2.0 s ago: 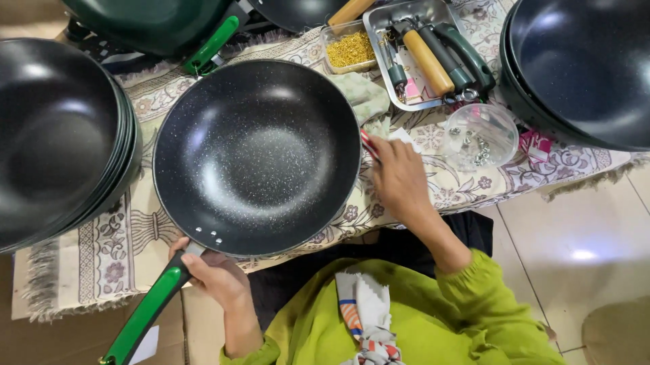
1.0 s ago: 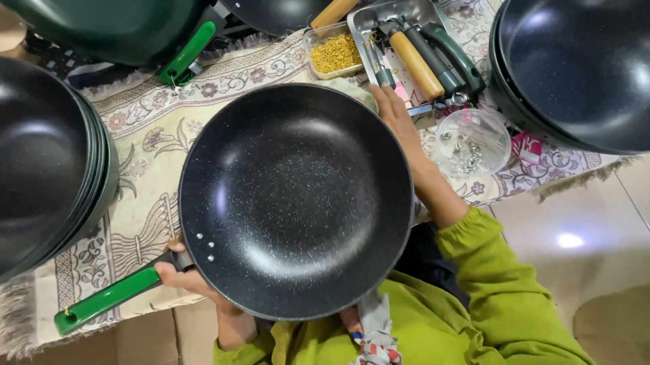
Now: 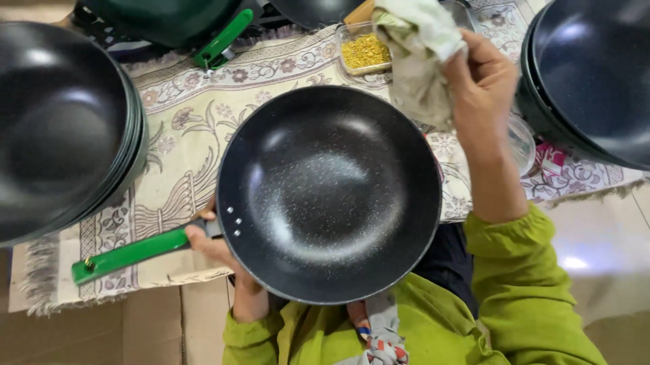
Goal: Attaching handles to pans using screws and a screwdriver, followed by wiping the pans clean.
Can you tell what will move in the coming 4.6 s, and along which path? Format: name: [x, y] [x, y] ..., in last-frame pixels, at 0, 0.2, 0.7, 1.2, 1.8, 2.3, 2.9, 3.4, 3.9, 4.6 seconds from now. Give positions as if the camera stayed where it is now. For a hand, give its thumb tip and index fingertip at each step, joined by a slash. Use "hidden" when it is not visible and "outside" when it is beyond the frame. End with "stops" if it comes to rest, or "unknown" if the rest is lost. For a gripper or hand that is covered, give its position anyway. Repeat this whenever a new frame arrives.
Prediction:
black speckled pan with green handle: [329, 195] [339, 184] [350, 183] [347, 182] [342, 186] [337, 187] [341, 195] stops
stained whitish wiping cloth: [418, 59] [370, 69] [288, 130] [253, 187] [364, 121] [401, 182] [338, 117] [274, 250] [237, 212] [336, 104]
left hand: [191, 225]/[218, 222] [201, 209]/[225, 201] [231, 176]/[234, 169] [226, 186]/[232, 177] [222, 189]/[227, 181] [222, 191]/[226, 186] [220, 203]/[223, 199] [217, 202]/[223, 196] [222, 200]/[227, 201] [229, 202]/[230, 198]
right hand: [447, 46]/[436, 34] [404, 53]/[396, 38] [298, 172]/[271, 132] [247, 194]/[221, 164] [354, 100]/[355, 76] [402, 195]/[402, 152] [360, 129]/[328, 111] [292, 283]/[257, 245] [256, 246]/[230, 203] [348, 121]/[325, 82]

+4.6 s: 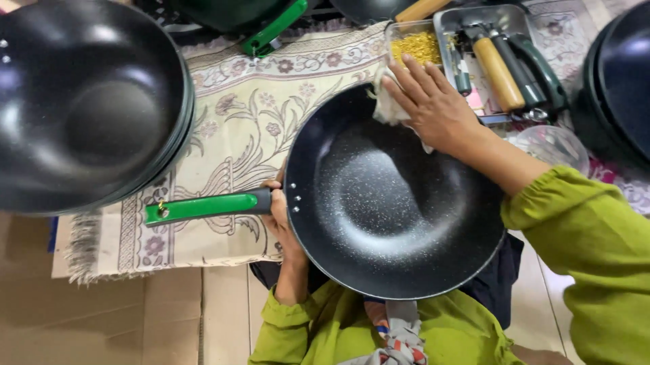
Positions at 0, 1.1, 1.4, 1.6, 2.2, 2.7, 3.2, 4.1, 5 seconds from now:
black speckled pan with green handle: [396, 191] [396, 190] [384, 182] [382, 182] [382, 186] [378, 187] [378, 185] [378, 185] [384, 184]
stained whitish wiping cloth: [394, 101] [376, 282] [404, 287] [452, 249] [408, 98] [316, 111] [292, 114] [321, 110] [333, 261]
left hand: [280, 191]/[282, 187] [283, 206]/[290, 197] [278, 199]/[273, 196] [273, 199]/[266, 196] [263, 201]/[266, 200] [262, 201]/[264, 200] [260, 200]/[265, 200] [261, 201]/[265, 201] [266, 202]/[269, 201]
right hand: [399, 120]/[383, 79] [384, 305]/[353, 262] [414, 285]/[399, 276] [447, 268]/[452, 245] [429, 109]/[414, 77] [318, 119]/[302, 96] [299, 113]/[287, 101] [310, 135]/[291, 100] [344, 285]/[311, 242]

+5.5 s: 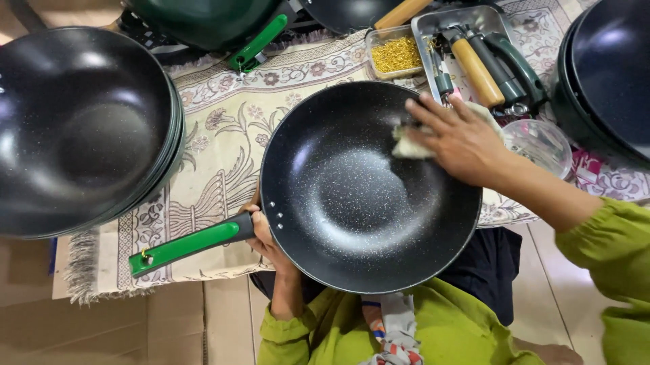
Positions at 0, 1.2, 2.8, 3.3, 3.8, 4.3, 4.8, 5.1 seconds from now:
black speckled pan with green handle: [371, 187] [367, 187] [384, 242] [430, 253] [387, 240] [344, 188] [332, 160] [318, 156]
stained whitish wiping cloth: [421, 140] [347, 287] [451, 156] [332, 149] [413, 114] [482, 137] [443, 178] [422, 143]
left hand: [255, 209]/[257, 208] [282, 208]/[263, 213] [233, 246]/[247, 236] [253, 238]/[269, 215] [230, 263]/[238, 248] [210, 256]/[211, 245] [248, 253]/[249, 242] [280, 257]/[274, 246]
right hand: [435, 153]/[409, 138] [376, 301]/[327, 272] [474, 120]/[430, 122] [421, 139]/[390, 122] [404, 161]/[401, 135] [400, 221]/[425, 182] [410, 208]/[451, 171] [406, 170]/[430, 131]

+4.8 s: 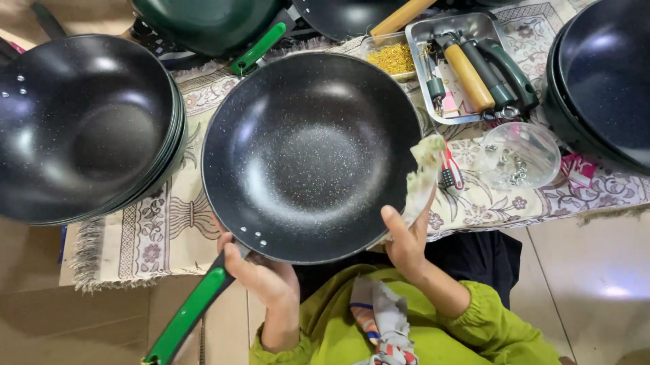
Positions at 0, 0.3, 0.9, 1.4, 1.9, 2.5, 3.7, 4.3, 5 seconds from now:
black speckled pan with green handle: [314, 158] [300, 154] [301, 114] [294, 109] [292, 113] [292, 106] [304, 112] [307, 111] [306, 143]
stained whitish wiping cloth: [422, 177] [403, 144] [378, 159] [386, 220] [347, 200] [385, 233] [358, 185] [374, 176] [300, 240]
left hand: [229, 245]/[232, 234] [259, 249]/[256, 239] [356, 234]/[325, 201] [326, 195]/[310, 174] [314, 183]/[309, 196] [323, 184]/[316, 183] [316, 198]/[309, 194] [312, 199]/[305, 194] [253, 219]/[215, 193]
right hand: [389, 206]/[432, 172] [387, 169]/[412, 133] [367, 178]/[391, 136] [430, 226]/[382, 210] [349, 190]/[346, 182] [380, 233]/[375, 208] [360, 199]/[357, 178] [379, 177]/[366, 171] [314, 240]/[304, 226]

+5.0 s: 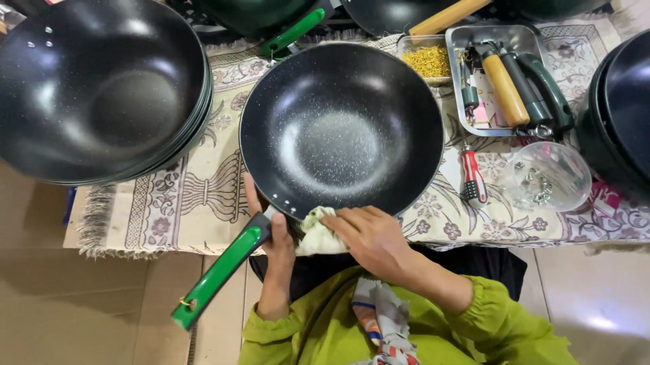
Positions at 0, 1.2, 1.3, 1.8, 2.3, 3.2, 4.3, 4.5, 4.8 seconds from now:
black speckled pan with green handle: [341, 135] [370, 167] [375, 167] [376, 169] [373, 168] [377, 169] [382, 173] stops
stained whitish wiping cloth: [321, 233] [300, 109] [270, 148] [290, 137] [374, 84] [333, 134] [382, 266] [427, 110] [408, 138]
left hand: [279, 206]/[241, 174] [267, 186]/[258, 163] [271, 190]/[262, 171] [270, 188]/[263, 163] [273, 187]/[267, 162] [272, 191]/[265, 167] [271, 189]/[268, 168] [268, 181]/[265, 166] [267, 162]/[267, 151]
right hand: [336, 234]/[326, 219] [299, 125]/[297, 88] [277, 164]/[261, 125] [299, 141]/[284, 118] [393, 84]/[382, 71] [337, 165]/[324, 123] [409, 254]/[382, 248] [450, 140]/[426, 120] [432, 163]/[413, 138]

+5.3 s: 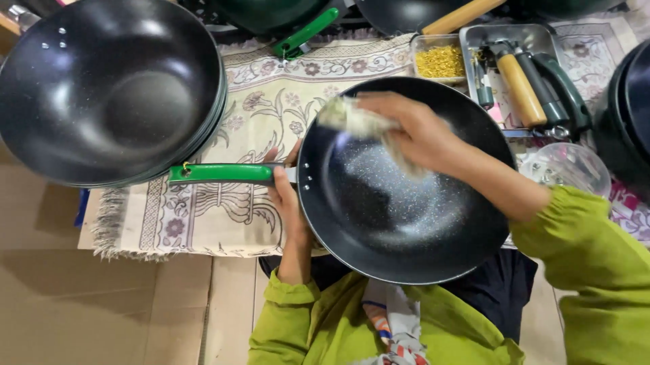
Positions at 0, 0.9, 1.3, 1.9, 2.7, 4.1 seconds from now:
stained whitish wiping cloth: [364, 124] [395, 96] [458, 116] [460, 225] [312, 230] [480, 170]
left hand: [279, 170]/[275, 154] [295, 169]/[286, 159] [293, 167]/[284, 167] [293, 172]/[283, 170] [294, 171]/[278, 161] [297, 175]/[292, 168]
right hand: [384, 139]/[353, 118] [415, 91]/[398, 86] [463, 124]/[475, 109] [471, 202]/[449, 179] [343, 245]/[304, 202] [504, 181]/[484, 166]

